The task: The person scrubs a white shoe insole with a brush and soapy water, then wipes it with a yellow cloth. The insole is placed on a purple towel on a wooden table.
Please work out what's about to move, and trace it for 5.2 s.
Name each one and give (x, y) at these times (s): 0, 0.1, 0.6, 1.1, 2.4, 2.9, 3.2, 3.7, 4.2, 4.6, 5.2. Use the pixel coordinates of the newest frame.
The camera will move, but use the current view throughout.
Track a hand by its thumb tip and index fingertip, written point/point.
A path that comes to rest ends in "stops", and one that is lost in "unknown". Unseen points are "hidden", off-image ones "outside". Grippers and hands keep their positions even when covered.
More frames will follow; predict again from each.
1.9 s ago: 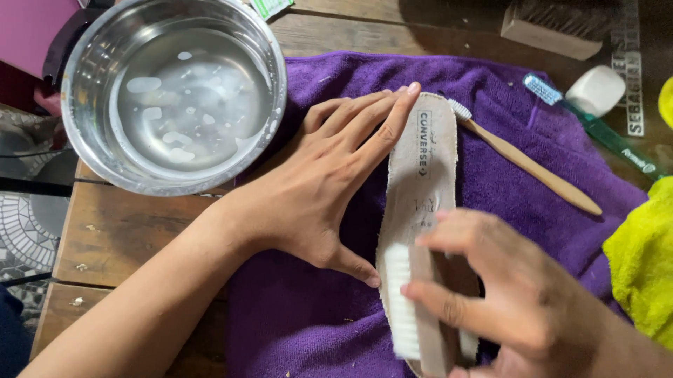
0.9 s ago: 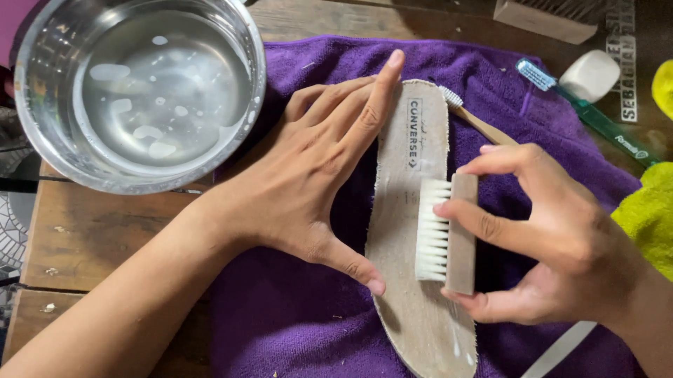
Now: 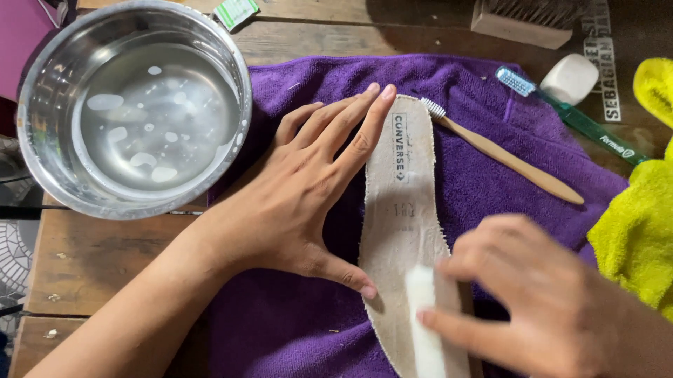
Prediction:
wooden scrub brush with white bristles: (440, 325) (434, 339) (430, 311) (435, 331) (435, 348) (449, 288) (427, 312) (413, 350) (411, 277) (413, 308) (399, 314)
left hand: (379, 313)/(390, 99) (379, 313)/(390, 100) (382, 316)/(390, 105) (381, 313)/(396, 110) (373, 308)/(401, 116) (375, 309)/(401, 115) (378, 310)/(400, 115) (377, 317)/(394, 109) (380, 316)/(397, 115) stops
right hand: (431, 331)/(421, 305) (428, 334)/(417, 334) outside/(412, 260) outside/(407, 292) (426, 337)/(406, 334) (465, 364)/(432, 250) (436, 376)/(398, 266) (410, 346)/(389, 349) (404, 346)/(403, 243) outside/(392, 264) outside/(371, 278)

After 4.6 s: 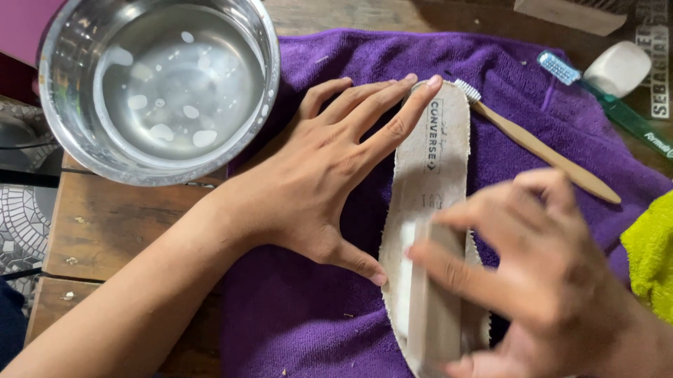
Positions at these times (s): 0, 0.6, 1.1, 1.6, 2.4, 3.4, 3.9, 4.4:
wooden scrub brush with white bristles: (433, 294) (419, 299) (408, 292) (438, 343) (476, 300) (484, 226) (484, 269) (478, 209)
left hand: (392, 300)/(434, 88) (389, 301)/(435, 90) (395, 296)/(434, 90) (385, 300)/(437, 91) (391, 297)/(435, 89) (388, 295)/(438, 91) (394, 296)/(441, 89) (412, 263)/(441, 88)
right hand: outside/(413, 249) outside/(390, 261) (417, 353)/(381, 254) outside/(409, 345) (473, 367)/(450, 261) (461, 289)/(471, 194) (482, 330)/(456, 246) (450, 279)/(469, 173)

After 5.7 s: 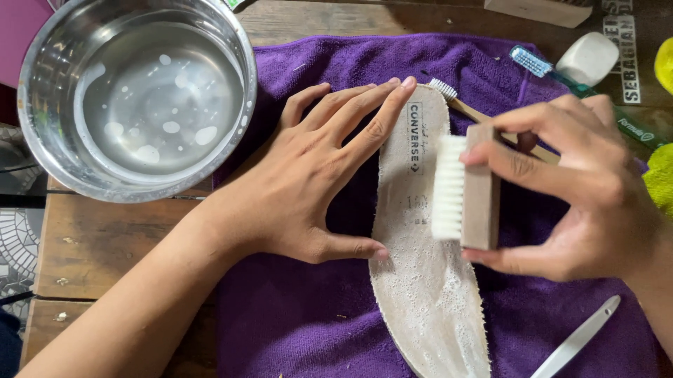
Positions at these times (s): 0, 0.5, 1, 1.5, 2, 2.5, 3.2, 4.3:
wooden scrub brush with white bristles: (467, 189) (470, 175) (466, 158) (467, 191) (465, 167) (444, 222) (424, 176) (452, 218)
left hand: (395, 266)/(411, 91) (394, 263)/(408, 94) (395, 264)/(407, 86) (393, 262)/(407, 85) (395, 267)/(402, 85) (392, 269)/(396, 80) (381, 270)/(393, 99) (385, 274)/(394, 120)
right hand: (456, 250)/(469, 160) (453, 234)/(473, 149) (453, 219)/(471, 124) (458, 255)/(464, 160) (467, 236)/(468, 127) (447, 285)/(440, 203) (431, 238)/(417, 157) (466, 287)/(437, 197)

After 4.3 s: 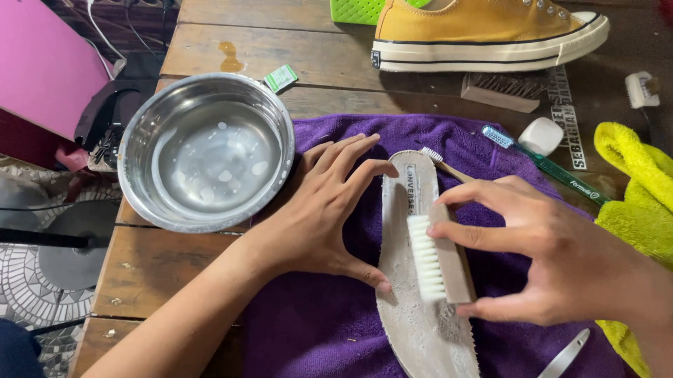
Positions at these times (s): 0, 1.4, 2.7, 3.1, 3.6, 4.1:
wooden scrub brush with white bristles: (442, 255) (441, 205) (447, 219) (434, 244) (430, 207) (441, 227)
left hand: (389, 300)/(395, 178) (414, 284)/(406, 144) (400, 298)/(410, 151) (393, 299)/(408, 151) (393, 300)/(399, 146) (396, 300)/(402, 148)
right hand: (456, 315)/(429, 236) (438, 256)/(438, 184) (436, 272)/(446, 197) (420, 298)/(421, 227) (420, 250)/(429, 188) (433, 279)/(436, 211)

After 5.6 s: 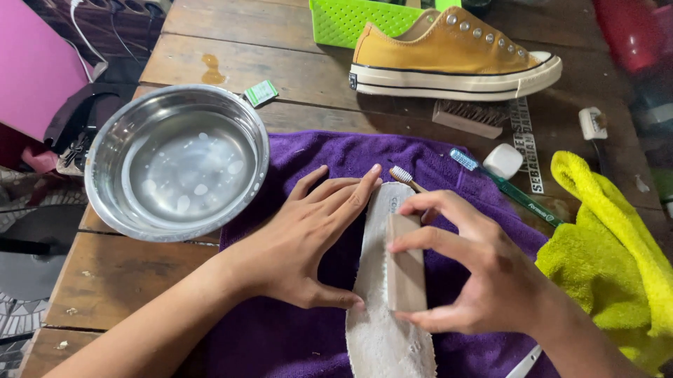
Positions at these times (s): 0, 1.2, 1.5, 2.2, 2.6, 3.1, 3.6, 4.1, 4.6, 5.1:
wooden scrub brush with white bristles: (404, 264) (418, 256) (417, 271) (412, 262) (418, 235) (406, 230) (211, 159) (218, 155) (229, 150) (257, 156)
left hand: (363, 313)/(380, 177) (365, 313)/(379, 170) (365, 314)/(380, 170) (365, 313)/(379, 168) (364, 313)/(378, 169) (365, 308)/(391, 204) (361, 312)/(387, 210) (361, 312)/(381, 213) (362, 309)/(385, 213) (364, 306)/(380, 205)
right hand: (394, 314)/(394, 250) (411, 311)/(424, 247) (405, 324)/(412, 266) (396, 312)/(400, 254) (399, 279)/(414, 229) (421, 286)/(406, 228) (204, 196)/(200, 141) (202, 190)/(213, 143) (213, 186)/(221, 133) (246, 193)/(253, 139)

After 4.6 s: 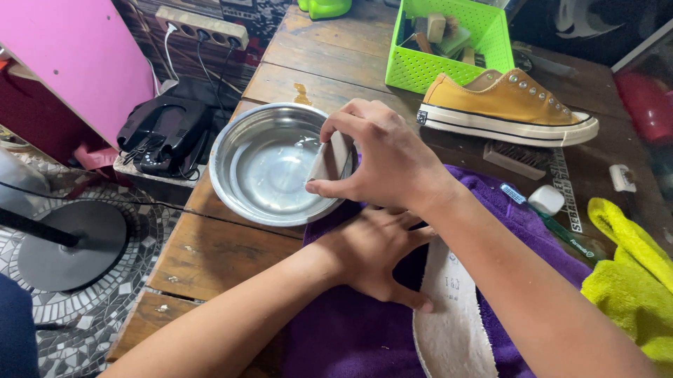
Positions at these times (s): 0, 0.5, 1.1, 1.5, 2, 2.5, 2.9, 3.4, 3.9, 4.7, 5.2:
wooden scrub brush with white bristles: (330, 160) (358, 166) (488, 216) (478, 233) (470, 238) (472, 249) (468, 257) (458, 265) (465, 228) (485, 244) (482, 296)
left hand: (429, 313)/(446, 231) (427, 313)/(439, 225) (432, 317)/(454, 207) (437, 315)/(454, 197) (436, 317)/(450, 206) (434, 320)/(446, 205) stops
right hand: (311, 188)/(326, 145) (342, 196)/(359, 151) (494, 241)/(503, 197) (465, 275)/(467, 219) (452, 279)/(455, 226) (451, 289)/(462, 238) (449, 302)/(454, 247) (442, 311)/(437, 256) (447, 270)/(457, 219) (466, 288)/(476, 238) (472, 348)/(461, 290)

